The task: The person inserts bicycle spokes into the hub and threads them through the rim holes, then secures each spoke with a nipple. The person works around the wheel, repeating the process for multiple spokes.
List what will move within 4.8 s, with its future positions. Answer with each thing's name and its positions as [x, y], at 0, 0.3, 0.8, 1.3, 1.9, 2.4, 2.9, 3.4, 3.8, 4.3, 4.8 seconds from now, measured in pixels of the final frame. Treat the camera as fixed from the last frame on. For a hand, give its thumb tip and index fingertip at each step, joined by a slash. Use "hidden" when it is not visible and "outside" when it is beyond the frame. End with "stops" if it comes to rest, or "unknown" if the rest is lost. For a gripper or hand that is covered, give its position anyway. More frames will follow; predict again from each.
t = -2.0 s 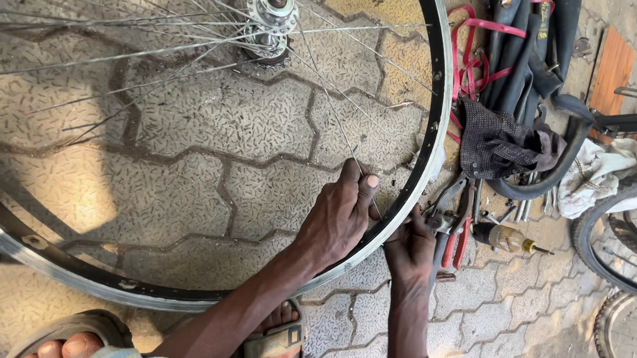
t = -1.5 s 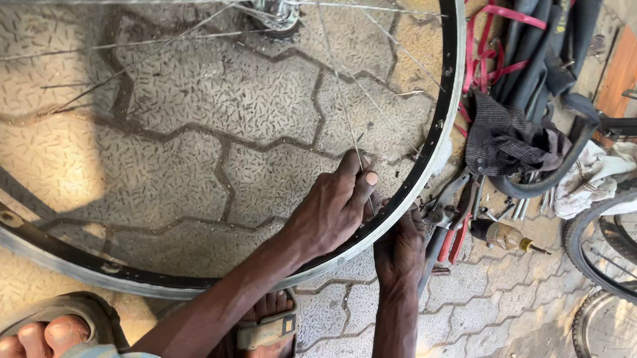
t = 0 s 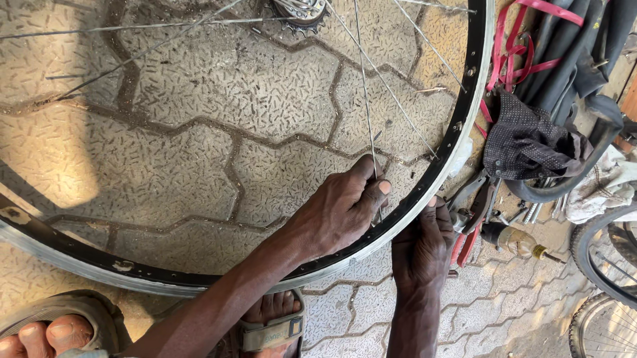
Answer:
bicycle wheel with silver rim, hub and spokes: [299, 6] [300, 7] [300, 9] [299, 7] [301, 24] [306, 30] [305, 30] [304, 27] [303, 24] outside outside
thin steel spoke: [366, 104] [368, 105] [376, 102] [376, 101] [389, 114] [389, 115] [388, 116] [387, 114] [384, 111] [364, 89] [346, 97]
left hand: [390, 182]/[373, 190] [388, 185]/[377, 187] [393, 182]/[387, 177] [400, 181]/[396, 180] [409, 194]/[399, 184] [412, 197]/[403, 197] [388, 240]/[401, 176] [379, 186]/[395, 184] [365, 219]/[397, 186] [400, 194]/[396, 188] [393, 159]/[379, 155]
right hand: [431, 202]/[427, 191] [430, 203]/[426, 191] [430, 202]/[428, 193] [426, 203]/[428, 194] [425, 200]/[430, 193] [429, 198]/[431, 193] [429, 200]/[432, 194] [428, 200]/[433, 193] [429, 199]/[432, 194] [428, 202]/[429, 194] [400, 210]/[406, 200]

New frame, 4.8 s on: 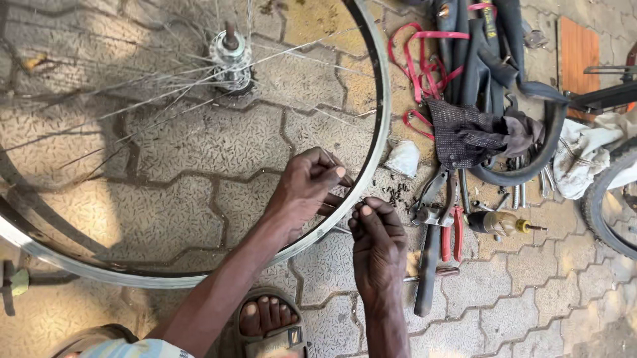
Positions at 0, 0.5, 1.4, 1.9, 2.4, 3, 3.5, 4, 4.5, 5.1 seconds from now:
bicycle wheel with silver rim, hub and spokes: [231, 66] [231, 62] [229, 61] [233, 57] [238, 52] [228, 69] [224, 60] [193, 43] [197, 44] [199, 48]
thin steel spoke: hidden hidden hidden hidden hidden hidden hidden hidden [250, 114] [284, 111]
left hand: [347, 171]/[337, 172] [339, 174]/[334, 173] [336, 165]/[330, 171] [337, 153]/[331, 163] [256, 103]/[234, 76] [182, 92]/[187, 78] [240, 90]/[225, 90] [172, 30]/[193, 28] [256, 94]/[255, 84] [335, 143]/[337, 132]
right hand: [367, 213]/[370, 203] [360, 204]/[360, 199] [370, 193]/[356, 191] [366, 189]/[367, 182] [335, 192]/[324, 191] [382, 162]/[369, 157] [378, 160]/[368, 155] [382, 124]/[369, 126] [384, 106]/[374, 107] [386, 112]/[372, 112]

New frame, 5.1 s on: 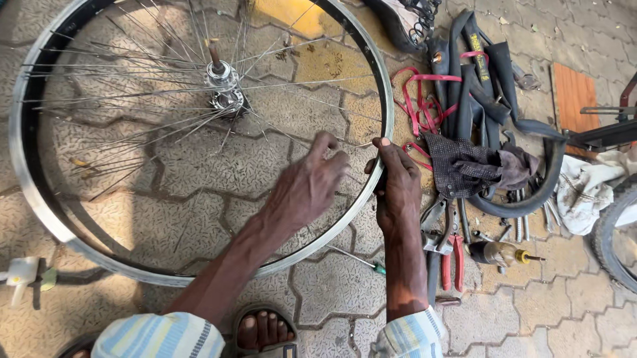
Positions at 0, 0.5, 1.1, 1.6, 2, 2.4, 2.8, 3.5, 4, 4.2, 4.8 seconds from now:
bicycle wheel with silver rim, hub and spokes: [224, 87] [228, 89] [233, 89] [234, 88] [237, 90] [245, 92] [245, 93] [235, 90] stops
thin steel spoke: [294, 141] [300, 139] [301, 137] [302, 134] [303, 135] [305, 134] [304, 133] [306, 132] [308, 132] [310, 135] [310, 128]
left hand: [339, 170]/[341, 160] [358, 177]/[363, 162] [361, 182]/[367, 166] [361, 183]/[367, 159] [368, 185]/[369, 159] [375, 187]/[374, 152] [378, 181]/[375, 155] [372, 175]/[373, 152] [378, 163]/[379, 142] [369, 167]/[373, 141] [372, 161]/[375, 142]
right hand: [384, 143]/[372, 144] [390, 199]/[382, 185] [388, 188]/[392, 179] [385, 185]/[391, 180] [385, 186]/[394, 182] [391, 189]/[398, 185] [392, 185]/[402, 178] [387, 180]/[385, 178] [385, 179]/[387, 170] [384, 178]/[384, 171] [382, 173]/[385, 165]

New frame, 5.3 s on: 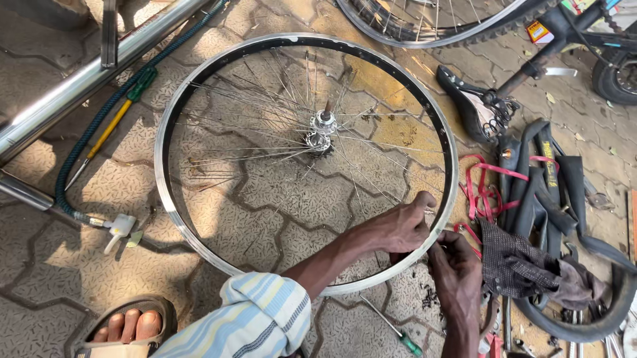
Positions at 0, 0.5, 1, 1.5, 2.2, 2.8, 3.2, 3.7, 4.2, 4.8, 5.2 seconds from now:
bicycle wheel with silver rim, hub and spokes: [321, 131] [321, 131] [321, 130] [320, 130] [319, 130] [318, 130] [319, 135] [317, 143] stops
left hand: [430, 233]/[432, 207] [422, 230]/[431, 206] [420, 226]/[431, 206] [423, 225]/[430, 204] [418, 226]/[426, 209] [403, 145]/[398, 137] [343, 60]/[347, 49] [333, 75]/[360, 57] [326, 76]/[359, 60] [318, 85]/[354, 63] [319, 76]/[354, 62]
right hand: [431, 243]/[432, 239] [430, 243]/[432, 240] [429, 241]/[433, 237] [428, 238]/[433, 233] [425, 238]/[427, 238] [422, 242]/[426, 239] [424, 253]/[428, 249] [429, 272]/[433, 264] stops

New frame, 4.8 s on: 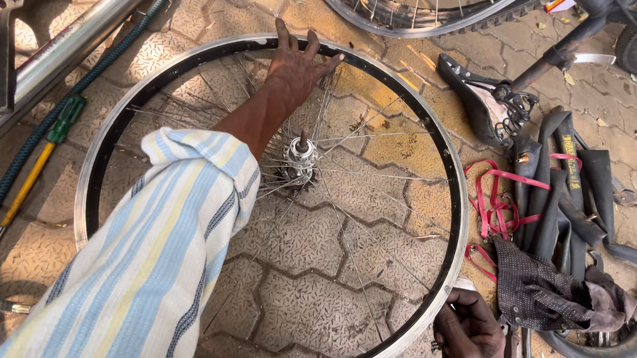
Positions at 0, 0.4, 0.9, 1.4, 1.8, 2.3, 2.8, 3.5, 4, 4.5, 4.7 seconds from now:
bicycle wheel with silver rim, hub and spokes: [300, 161] [299, 161] [299, 159] [303, 164] [303, 163] [302, 164] [299, 153] stops
left hand: [299, 85]/[340, 55] [299, 74]/[340, 54] [329, 76]/[338, 59] [371, 101]/[347, 60] [343, 108]/[382, 71] [349, 104]/[367, 91] [404, 289]/[412, 277] [409, 260]/[417, 250] [410, 261]/[421, 254] [408, 261]/[417, 253] [402, 264]/[414, 255]
right hand: [439, 308]/[444, 298] [438, 308]/[442, 297] [435, 306]/[439, 296] [431, 307]/[435, 298] [427, 305]/[431, 295] [424, 305]/[430, 295] [423, 295]/[425, 286] [422, 278]/[427, 274] [423, 284]/[429, 275] [422, 283]/[425, 277] [426, 285]/[430, 279]

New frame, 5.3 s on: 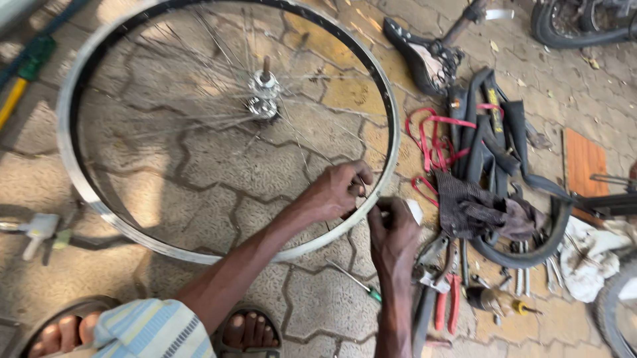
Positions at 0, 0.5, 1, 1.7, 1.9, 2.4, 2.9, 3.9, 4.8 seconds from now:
bicycle wheel with silver rim, hub and spokes: [263, 96] [262, 97] [263, 96] [263, 96] [263, 98] [274, 102] [269, 113] [271, 119] [266, 116]
left hand: [356, 189]/[366, 182] [356, 191]/[365, 183] [361, 189]/[368, 183] [353, 186]/[349, 185] [358, 188]/[354, 191] [352, 191]/[349, 195] [348, 187]/[354, 198] [362, 199]/[360, 208] [353, 203]/[348, 208]
right hand: [373, 205]/[377, 203] [395, 204]/[396, 201] [407, 164]/[406, 160] [400, 165]/[398, 167] [405, 163]/[398, 167] [403, 171]/[399, 176] [409, 174]/[405, 172] [415, 163]/[415, 160] [414, 162]/[408, 162]

